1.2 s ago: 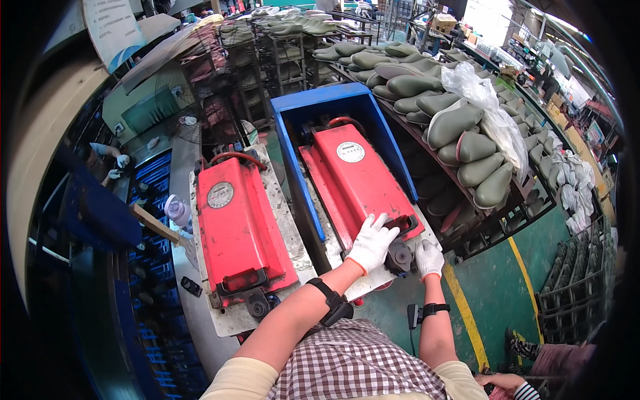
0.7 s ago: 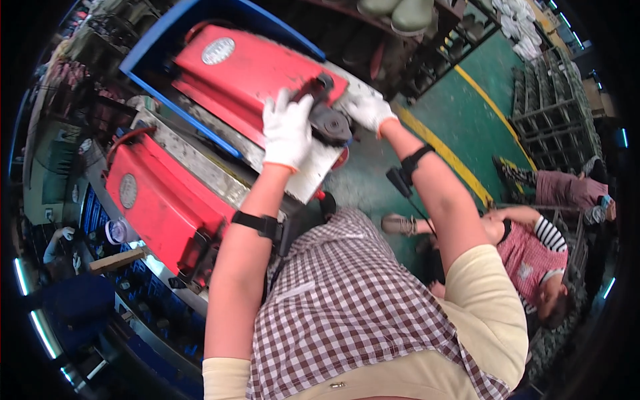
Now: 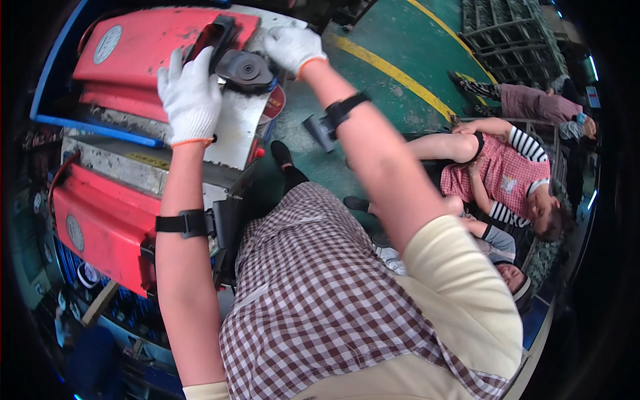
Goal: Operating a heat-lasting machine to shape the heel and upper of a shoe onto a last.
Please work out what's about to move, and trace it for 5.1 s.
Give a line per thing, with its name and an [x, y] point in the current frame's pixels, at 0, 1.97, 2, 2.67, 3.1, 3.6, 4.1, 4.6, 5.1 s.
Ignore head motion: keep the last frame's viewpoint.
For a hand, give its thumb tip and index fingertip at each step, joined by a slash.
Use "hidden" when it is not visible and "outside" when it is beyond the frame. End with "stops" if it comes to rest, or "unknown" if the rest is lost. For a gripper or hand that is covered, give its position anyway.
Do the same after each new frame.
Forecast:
black cam latch with brass lever: [256, 62] [242, 68] stops
black shoe on green last: hidden [190, 234] [191, 236] [195, 272] [196, 324] [205, 344] [192, 338] [192, 338] hidden
black shoe on green last: hidden hidden hidden hidden hidden hidden hidden [293, 360] [171, 298]
left hand: [208, 74]/[209, 48] [156, 267]/[114, 258] [157, 268]/[118, 260] [160, 298]/[145, 304] [205, 332]/[198, 305] [204, 343]/[209, 357] [275, 363]/[283, 363] [294, 362]/[293, 355] [231, 320]/[203, 299]
right hand: [265, 38]/[271, 42] [237, 180]/[217, 193] [237, 182]/[218, 197] [219, 215]/[216, 230] [208, 319]/[198, 299] [195, 181]/[180, 178] [195, 173]/[177, 176] [190, 172]/[172, 179] [208, 292]/[163, 266]

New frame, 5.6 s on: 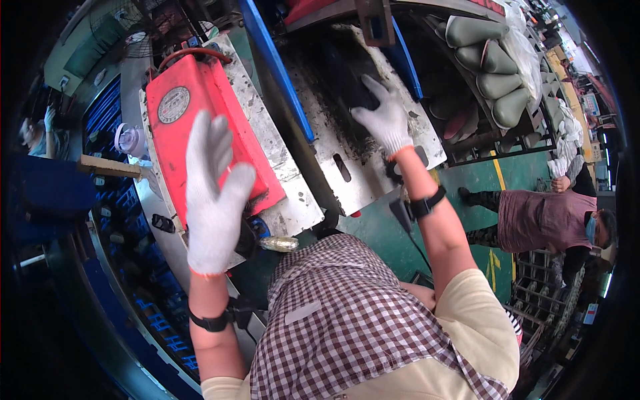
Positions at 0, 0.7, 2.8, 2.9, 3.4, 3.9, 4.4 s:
red press lid with blue hood: [345, 10] outside [345, 74] stops
red press lid with round plate: [195, 125] [195, 125] [195, 125] [195, 125] [173, 159] [177, 157] [178, 153]
left hand: [245, 164]/[203, 113] outside [325, 182]/[329, 159] [259, 198]/[254, 181] [242, 212]/[225, 209] stops
right hand: [358, 111]/[368, 78] [342, 104]/[346, 75] [369, 239]/[365, 244] [365, 238]/[362, 243] [362, 217]/[359, 222] [361, 223]/[360, 227] [352, 220]/[354, 223]

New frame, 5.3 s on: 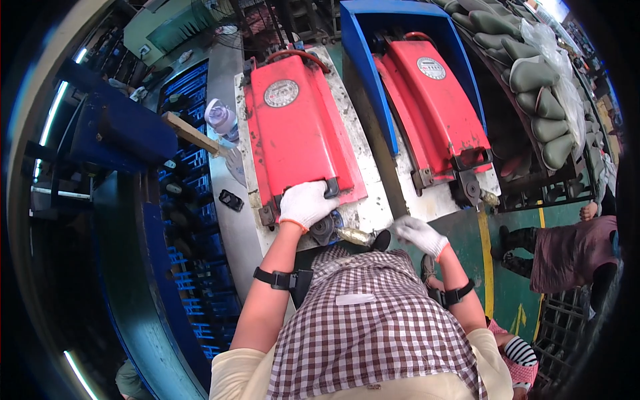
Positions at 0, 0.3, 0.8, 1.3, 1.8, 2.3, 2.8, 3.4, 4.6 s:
red press lid with round plate: [298, 132] [297, 135] [299, 134] [304, 127] [275, 71] [281, 77] stops
grey cam latch with brass lever: [335, 231] [333, 230] [326, 239] [315, 244] stops
black shoe on green last: hidden hidden hidden hidden [294, 130] [253, 207] [216, 272] [195, 268] hidden
left hand: [338, 203]/[322, 197] [339, 202]/[323, 195] [342, 200]/[325, 194] [318, 159]/[310, 134] [251, 146]/[226, 111] [245, 232]/[264, 211] [213, 267]/[216, 269] [206, 315]/[210, 325] [257, 262]/[257, 237]
right hand: [397, 230]/[393, 231] [340, 238]/[342, 227] [323, 245]/[320, 259] [322, 228]/[326, 228] [293, 161]/[300, 131] [280, 220]/[272, 199] [319, 217]/[316, 210] [321, 215]/[318, 211] [261, 255]/[251, 212]

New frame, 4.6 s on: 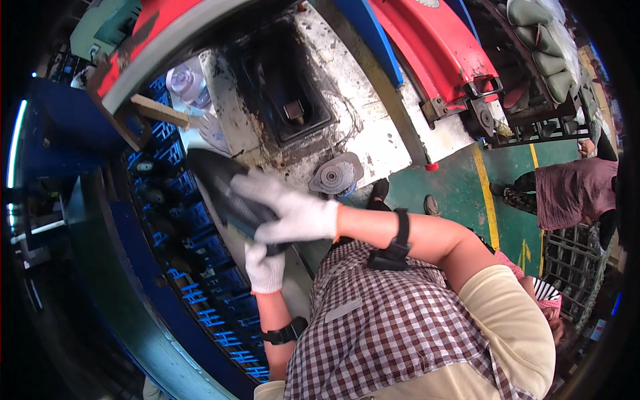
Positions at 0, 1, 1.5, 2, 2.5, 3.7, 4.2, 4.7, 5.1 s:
red press lid with round plate: [160, 35] [270, 41] [278, 73] [279, 70] [282, 71] [284, 75] [289, 74] [296, 71] [293, 65]
black shoe on green last: [235, 198] [269, 101] hidden hidden hidden hidden hidden hidden hidden
left hand: [258, 243]/[250, 211] outside [323, 125]/[313, 126] [319, 143]/[308, 134] [319, 141]/[308, 127] [314, 140]/[304, 129] [316, 139]/[307, 126] [316, 124]/[311, 116] [454, 118]/[457, 92]
right hand: [261, 233]/[237, 182] [270, 115]/[271, 84] [356, 202]/[350, 200] [327, 207]/[317, 211] [474, 174]/[473, 178] [449, 196]/[446, 198] [420, 216]/[419, 218] [468, 201]/[467, 203] [496, 117]/[495, 114]

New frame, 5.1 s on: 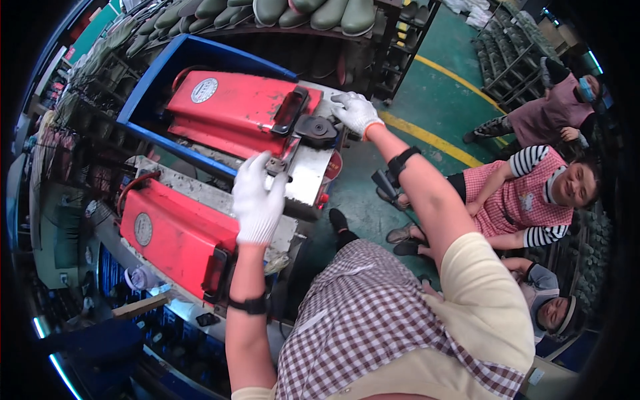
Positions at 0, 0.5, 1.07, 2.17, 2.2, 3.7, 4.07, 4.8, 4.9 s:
red press lid with blue hood: [240, 110] [239, 111] [247, 77] [173, 88] stops
left hand: [279, 175]/[264, 155] [299, 145]/[300, 122] [225, 56]/[225, 33] [255, 361]/[250, 353] [257, 367]/[252, 360] [232, 251]/[231, 262] [228, 253]/[228, 259] [221, 256]/[222, 258] [222, 256]/[223, 258]
right hand: [335, 108]/[335, 102] [336, 153]/[342, 149] [263, 133]/[260, 102] [249, 309]/[224, 304] [246, 302]/[224, 299] [257, 263]/[268, 258] [253, 262]/[265, 259] [258, 260]/[265, 258] [284, 245]/[287, 242]

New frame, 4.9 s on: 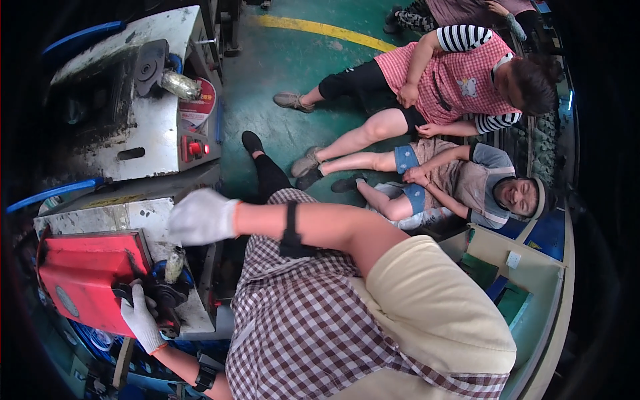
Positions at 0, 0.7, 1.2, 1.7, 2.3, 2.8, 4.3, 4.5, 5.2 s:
black shoe on green last: hidden hidden hidden hidden hidden [311, 336] [80, 237] [61, 115] [65, 117]
left hand: [135, 284]/[138, 282] [191, 215]/[198, 176] [148, 242]/[173, 174] [179, 227]/[186, 206] [198, 325]/[189, 334] [317, 345]/[319, 334] [119, 306]/[102, 291] unknown
right hand: [177, 240]/[180, 231] [168, 97]/[163, 94] [116, 248]/[112, 239] [123, 261]/[118, 246] [181, 253]/[172, 234] [179, 221]/[171, 214] [119, 251]/[83, 206] [75, 121]/[59, 95] [92, 121]/[67, 107]

